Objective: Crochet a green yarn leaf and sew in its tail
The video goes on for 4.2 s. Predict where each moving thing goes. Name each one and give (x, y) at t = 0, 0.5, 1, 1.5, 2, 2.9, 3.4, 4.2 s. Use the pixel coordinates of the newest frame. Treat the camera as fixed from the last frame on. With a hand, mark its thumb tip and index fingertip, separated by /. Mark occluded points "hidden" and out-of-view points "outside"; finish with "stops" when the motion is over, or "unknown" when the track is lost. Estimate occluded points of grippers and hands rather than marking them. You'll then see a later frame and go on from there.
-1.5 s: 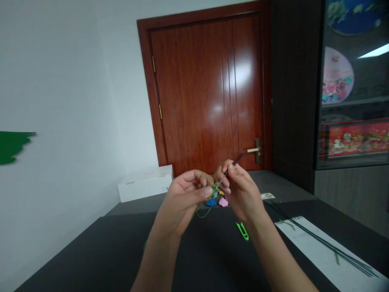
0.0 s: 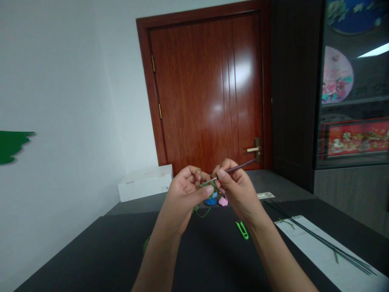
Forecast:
dark-handled crochet hook: (231, 170) (230, 171) (245, 184) (232, 163) (240, 164) (230, 189) (226, 168) (245, 166)
green crocheted leaf in progress: (212, 187) (215, 195) (217, 189) (209, 181) (209, 182) (205, 177) (209, 181) (211, 185)
left hand: (218, 188)/(204, 182) (219, 191)/(212, 184) (223, 189)/(212, 185) (215, 183)/(207, 162) (213, 183)/(206, 165) (210, 179)/(198, 159) (214, 183)/(206, 163) (212, 185)/(213, 162)
right hand: (219, 169)/(223, 176) (219, 175)/(218, 178) (220, 177)/(221, 179) (225, 164)/(224, 167) (229, 167)/(228, 170) (215, 180)/(213, 180) (219, 165)/(220, 175) (239, 165)/(236, 170)

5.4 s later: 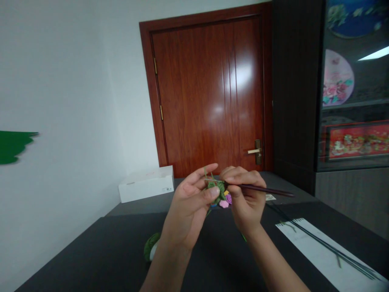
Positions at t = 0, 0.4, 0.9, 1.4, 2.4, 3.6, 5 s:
dark-handled crochet hook: (250, 187) (249, 176) (227, 182) (235, 206) (241, 177) (240, 209) (235, 171)
green crocheted leaf in progress: (216, 190) (215, 196) (209, 191) (204, 194) (211, 187) (213, 189) (212, 193)
left hand: (223, 190)/(217, 166) (220, 194)/(214, 172) (219, 187)/(207, 163) (211, 191)/(207, 165) (221, 188)/(203, 162) (222, 190)/(212, 164) (221, 193)/(215, 166)
right hand: (232, 186)/(232, 188) (246, 175)/(243, 181) (224, 175)/(230, 186) (212, 195)/(214, 198) (222, 175)/(228, 179) (219, 186)/(217, 191) (225, 172)/(226, 177)

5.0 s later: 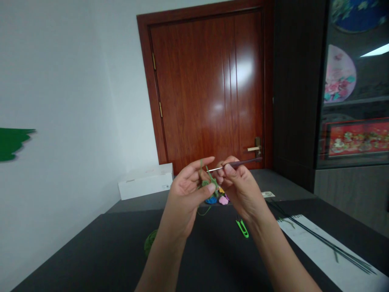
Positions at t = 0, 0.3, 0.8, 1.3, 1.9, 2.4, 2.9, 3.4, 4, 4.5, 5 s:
dark-handled crochet hook: (235, 164) (239, 164) (246, 162) (252, 166) (243, 203) (248, 190) (230, 171) (234, 175) (229, 176) (228, 175) (237, 166)
green crocheted leaf in progress: (210, 187) (213, 183) (213, 182) (212, 182) (209, 179) (205, 178) (211, 182) (207, 177) (205, 177) (205, 183) (207, 187)
left hand: (220, 186)/(214, 160) (224, 186)/(214, 159) (217, 184)/(212, 167) (214, 180)/(211, 166) (218, 183)/(207, 158) (212, 178)/(193, 149) (218, 181)/(206, 155) (215, 178)/(197, 154) (216, 177)/(196, 151) (219, 183)/(196, 150) (220, 191)/(200, 149)
right hand: (224, 165)/(225, 171) (220, 168)/(226, 168) (228, 169)/(232, 168) (227, 173)/(229, 174) (215, 186)/(218, 192) (219, 183)/(216, 183) (220, 172)/(221, 176) (216, 173)/(220, 175) (217, 175)/(220, 177) (219, 177)/(219, 178) (231, 166)/(230, 173)

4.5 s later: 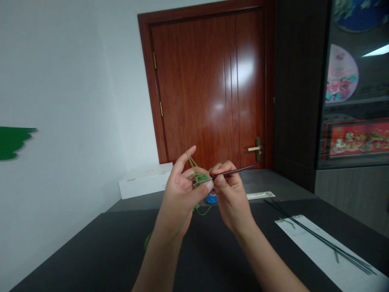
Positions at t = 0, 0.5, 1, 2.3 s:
dark-handled crochet hook: (226, 173) (235, 164) (228, 165) (225, 170)
green crocheted leaf in progress: (202, 181) (205, 185) (206, 180) (215, 185)
left hand: (217, 181)/(195, 148) (218, 189)/(198, 147) (219, 182)/(198, 150) (213, 179)/(208, 165)
right hand: (217, 175)/(216, 176) (229, 164)/(228, 171) (220, 162)/(223, 176) (214, 170)/(214, 175)

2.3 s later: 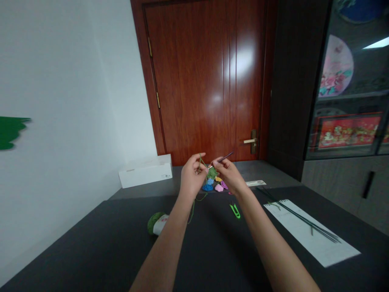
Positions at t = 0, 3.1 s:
dark-handled crochet hook: (221, 160) (217, 200)
green crocheted leaf in progress: (211, 173) (210, 201)
right hand: (211, 160)/(211, 164) (212, 203)/(210, 199)

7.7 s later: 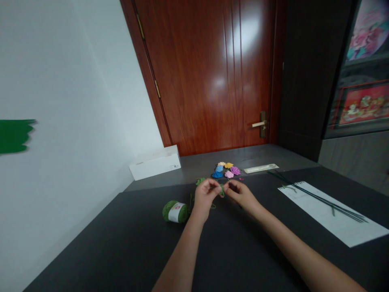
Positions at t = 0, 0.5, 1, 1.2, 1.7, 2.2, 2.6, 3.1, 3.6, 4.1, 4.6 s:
dark-handled crochet hook: (232, 191) (235, 197) (233, 185) (232, 185) (224, 187) (225, 189) (229, 191) (229, 185) (234, 194) (230, 185) (233, 187)
green crocheted leaf in progress: (221, 191) (222, 186) (222, 186) (219, 185) (214, 185) (216, 183) (217, 183) (217, 184) (222, 184) stops
left hand: (220, 184)/(220, 178) (218, 181)/(219, 175) (225, 185)/(217, 187) (220, 184)/(212, 186) (215, 183)/(207, 184) (217, 182)/(209, 177) (222, 185)/(219, 179) (223, 185)/(218, 183) (227, 187)/(223, 184) stops
right hand: (222, 187)/(225, 191) (225, 184)/(228, 189) (225, 185)/(229, 189) (227, 183)/(226, 185) (226, 188)/(223, 192) (225, 188)/(223, 193) (227, 186)/(225, 192) (228, 184)/(224, 186) (227, 182)/(228, 187) (230, 182)/(227, 186) (230, 182)/(227, 187)

